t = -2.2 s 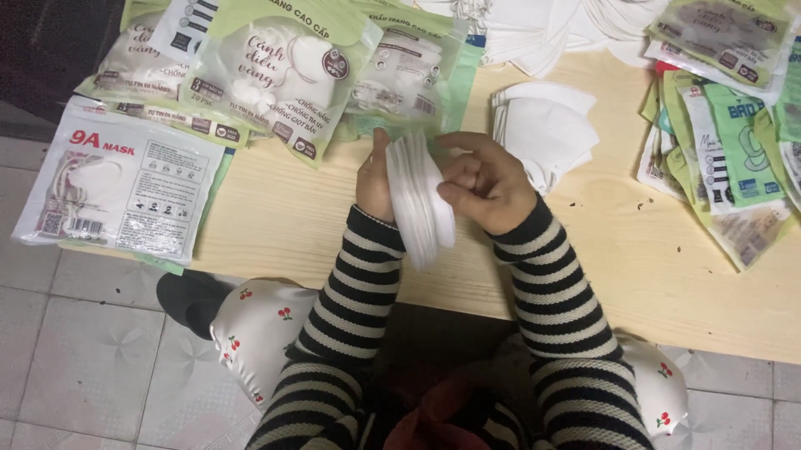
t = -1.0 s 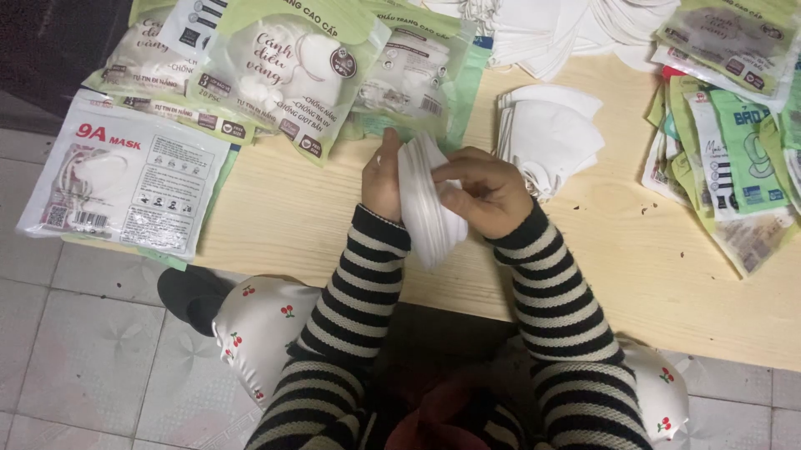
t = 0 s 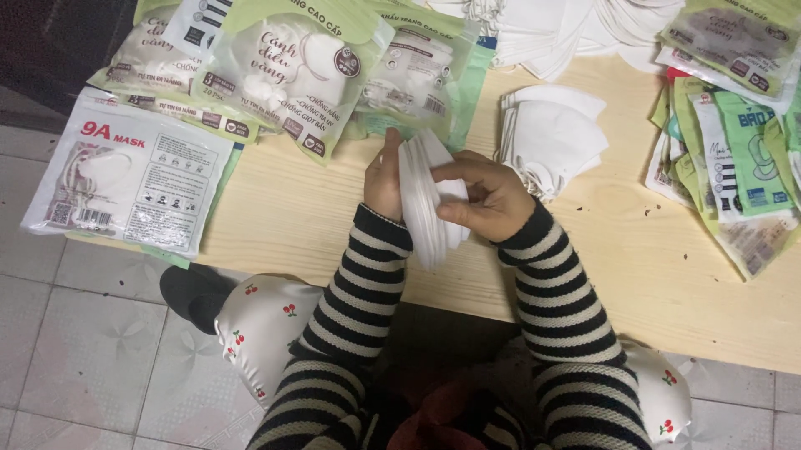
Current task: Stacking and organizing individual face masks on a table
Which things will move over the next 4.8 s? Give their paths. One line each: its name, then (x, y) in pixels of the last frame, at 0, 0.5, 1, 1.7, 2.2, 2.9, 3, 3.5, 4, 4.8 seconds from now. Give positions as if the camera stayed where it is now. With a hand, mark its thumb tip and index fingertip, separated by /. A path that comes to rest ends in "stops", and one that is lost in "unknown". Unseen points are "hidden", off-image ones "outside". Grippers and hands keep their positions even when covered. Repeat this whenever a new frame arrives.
stack of white folded masks: (429, 196) (431, 196) (432, 196) (433, 197) (432, 194) (432, 192) (433, 191) (448, 184) (443, 177) (435, 173)
green Bao An 9A bag: (755, 153) (755, 153) (755, 153) (755, 153) (755, 153) (755, 153) (755, 153) (755, 153) (755, 153) (778, 142)
left hand: (394, 137)/(412, 145) (393, 136)/(410, 147) (395, 133)/(411, 141) (393, 137)/(409, 142) (395, 136)/(410, 142) (394, 132)/(409, 144) (394, 132)/(410, 146) (444, 158)/(427, 147) (430, 156)/(437, 135) (421, 152)/(438, 131)
right hand: (434, 209)/(427, 173) (441, 197)/(431, 165) (441, 191)/(441, 139) (441, 192)/(437, 140) (434, 200)/(429, 163) (436, 198)/(429, 161) (436, 195)/(434, 149) (462, 179)/(467, 122) (718, 151)/(728, 133) (735, 199)/(754, 193)

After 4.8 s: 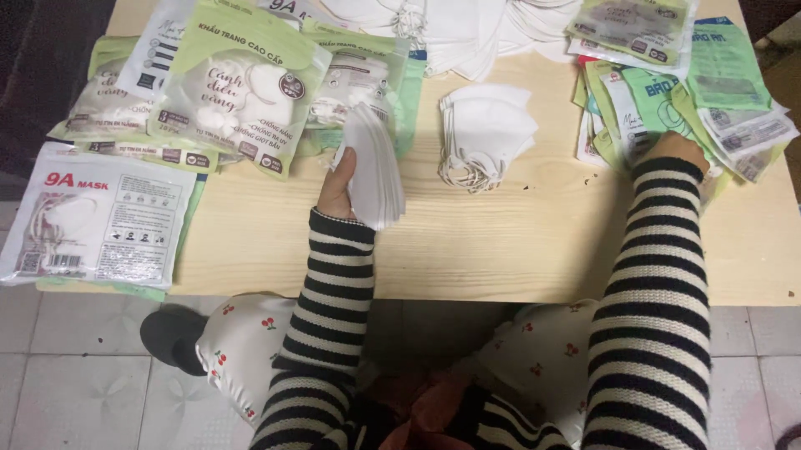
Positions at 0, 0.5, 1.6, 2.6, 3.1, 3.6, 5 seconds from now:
stack of white folded masks: (372, 169) (370, 173) (532, 168) (529, 152) (488, 184) (396, 230) hidden
green Bao An 9A bag: (657, 100) (631, 96) (434, 173) (343, 229) (338, 219) (314, 232) (338, 270)
left hand: (352, 150)/(369, 132) (346, 161)/(360, 142) (463, 217)/(435, 175) (408, 265)/(388, 228) (395, 235)/(381, 232) (379, 224)/(372, 220) (304, 261)/(300, 244)
right hand: (653, 160)/(667, 152) (605, 127)/(617, 105) (534, 177)/(551, 146) (531, 160)/(540, 130) (486, 168)/(499, 146) (392, 223)/(395, 207) (366, 213)/(355, 186)

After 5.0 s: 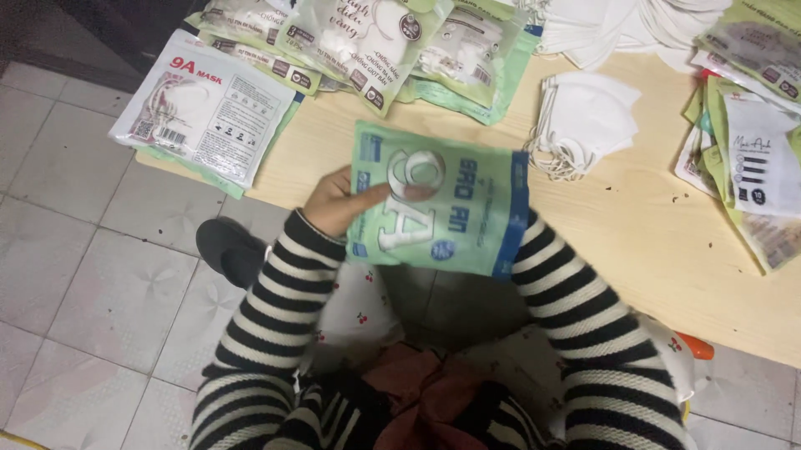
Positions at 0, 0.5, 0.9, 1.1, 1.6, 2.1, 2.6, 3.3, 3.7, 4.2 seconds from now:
green Bao An 9A bag: (438, 200) (343, 4) outside outside stops
bunch of white masks with ear loops: hidden hidden hidden (588, 120) (593, 125) (530, 172) (507, 160) (505, 156) (507, 157) (496, 158)
white folded mask: hidden hidden hidden hidden hidden hidden (582, 133) (582, 133) (585, 135) (548, 161)
left hand: (403, 186)/(399, 173) (326, 56)/(340, 14) (362, 76)/(363, 14) (469, 73)/(478, 21) (505, 133)/(507, 120) (511, 141)/(525, 135) (494, 133)/(500, 124) (488, 125)/(494, 127) (488, 123)/(496, 132) (493, 126)/(506, 129)
right hand: (463, 163)/(459, 134) (597, 158)/(598, 151) (644, 130)/(638, 129) (606, 124)/(639, 99) (620, 117)/(625, 116) (593, 120)/(599, 117) (592, 143)/(619, 117) (607, 131)/(618, 118) (601, 134)/(619, 122) (549, 141)/(558, 143)

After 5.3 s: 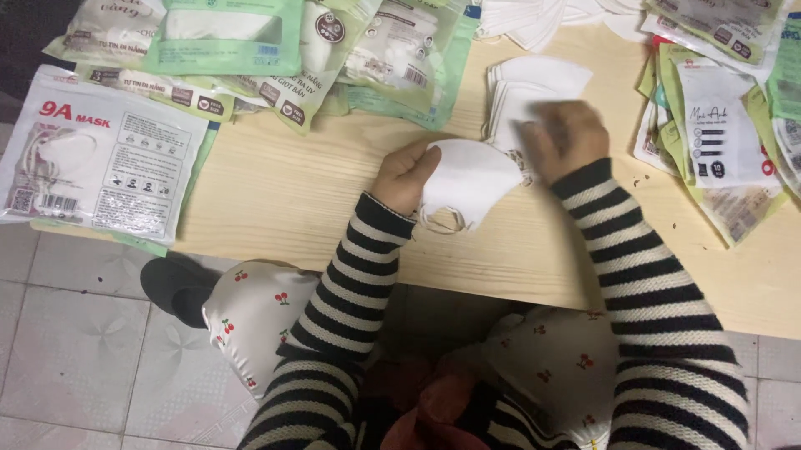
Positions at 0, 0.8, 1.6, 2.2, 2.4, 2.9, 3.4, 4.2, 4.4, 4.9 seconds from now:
bunch of white masks with ear loops: (466, 180) (453, 168) (448, 173) (464, 188) (462, 186) (465, 186) (466, 184) (460, 178) stops
white folded mask: (471, 177) (455, 165) (449, 170) hidden hidden hidden hidden hidden hidden hidden
white folded mask: (523, 110) (539, 119) (518, 190) (471, 187) (465, 184) (470, 185) (467, 181) (459, 176) stops
left hand: (439, 143)/(453, 143) (421, 140)/(436, 133) (432, 142)/(444, 134) (438, 139)/(455, 152) (431, 138)/(449, 153) (430, 139)/(451, 148) (444, 158)/(455, 144) (434, 156)/(448, 139) (439, 152)/(447, 140) (431, 151)/(445, 135)
right hand: (523, 119)/(534, 108) (569, 99)/(584, 94) (531, 157)/(541, 138) (488, 162)/(499, 154) (491, 150)/(499, 148) (492, 155)/(499, 150) (531, 136)/(568, 91) (549, 120)/(561, 103) (559, 109)/(569, 100) (590, 89)/(593, 94)

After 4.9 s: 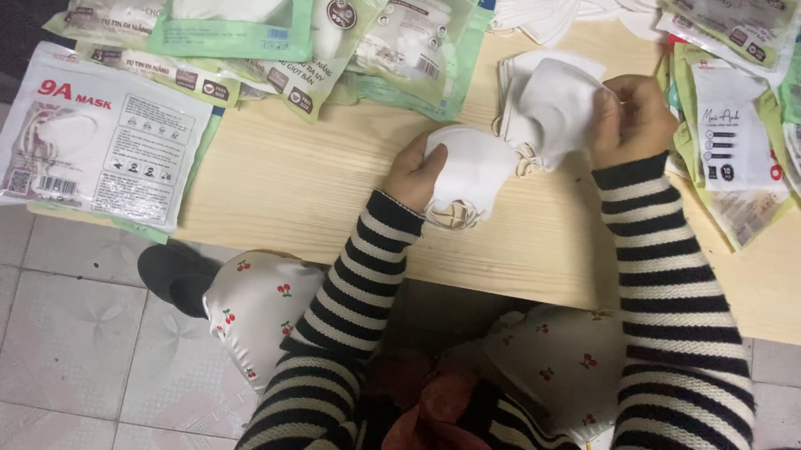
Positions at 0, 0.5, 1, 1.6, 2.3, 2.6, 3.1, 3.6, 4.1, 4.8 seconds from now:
white folded mask: (559, 109) (481, 180) (485, 179) (475, 174) hidden hidden hidden hidden hidden hidden
white folded mask: hidden (546, 109) (546, 109) (556, 102) (483, 183) (486, 185) (484, 183) (474, 177) hidden hidden
white folded mask: hidden hidden hidden hidden (539, 107) (539, 107) (539, 107) (551, 121) (484, 181) (482, 177)
left hand: (441, 148)/(455, 131) (449, 144)/(459, 129) (454, 153)/(463, 132) (446, 150)/(456, 129) (456, 148)/(460, 130) (456, 155)/(467, 137) (456, 154)/(465, 133) (448, 145)/(452, 129) (456, 150)/(463, 134) (455, 153)/(466, 136)
right hand: (607, 89)/(609, 95) (498, 151)/(505, 153) (543, 130)/(584, 84) (599, 85)/(614, 93) (496, 158)/(508, 153) (547, 111)/(565, 96) (552, 123)/(579, 85) (576, 96)/(591, 88) (502, 144)/(507, 142) (558, 82)/(585, 58)

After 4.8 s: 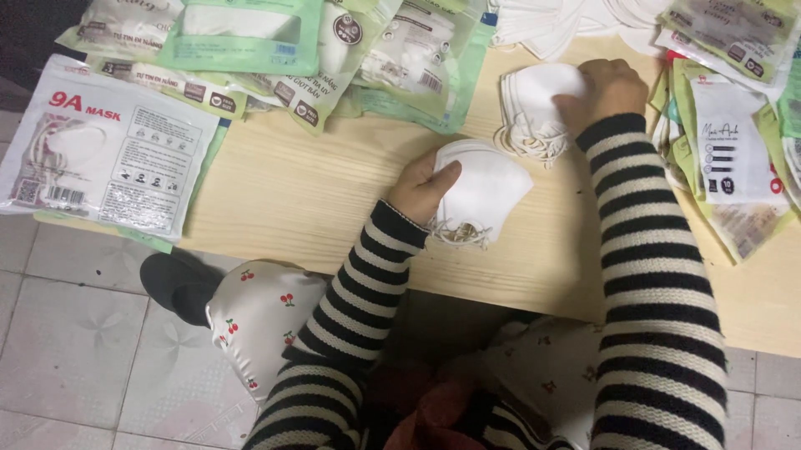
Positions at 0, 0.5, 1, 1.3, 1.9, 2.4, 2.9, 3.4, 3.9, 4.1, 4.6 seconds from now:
bunch of white masks with ear loops: (477, 188) (476, 188) (474, 184) (462, 189) (478, 187) (488, 205) (478, 196) (470, 195) (478, 193) (478, 192) (482, 187)
white folded mask: (543, 98) (560, 103) (563, 103) (503, 170) (488, 183) (499, 203) (487, 194) (474, 195) hidden hidden hidden
white folded mask: hidden hidden hidden (541, 98) (541, 98) (552, 112) (557, 123) (548, 145) (491, 193) (488, 194) (496, 189)
left hand: (456, 163)/(468, 147) (455, 162)/(464, 144) (458, 157)/(461, 140) (451, 146)/(459, 134) (451, 172)/(475, 144) (465, 183)/(486, 176) (456, 179)/(478, 171) (456, 152)/(468, 155) (468, 162)/(470, 166) (458, 167)/(469, 157) (454, 159)/(472, 144)
right hand: (558, 95)/(584, 72) (561, 115)/(590, 91) (605, 89)/(606, 87) (532, 148)/(531, 148) (537, 98)/(573, 71) (571, 116)/(589, 95) (584, 120)/(588, 95) (563, 112)/(573, 101) (554, 119)/(557, 115) (556, 130)/(598, 92) (552, 134)/(603, 88)

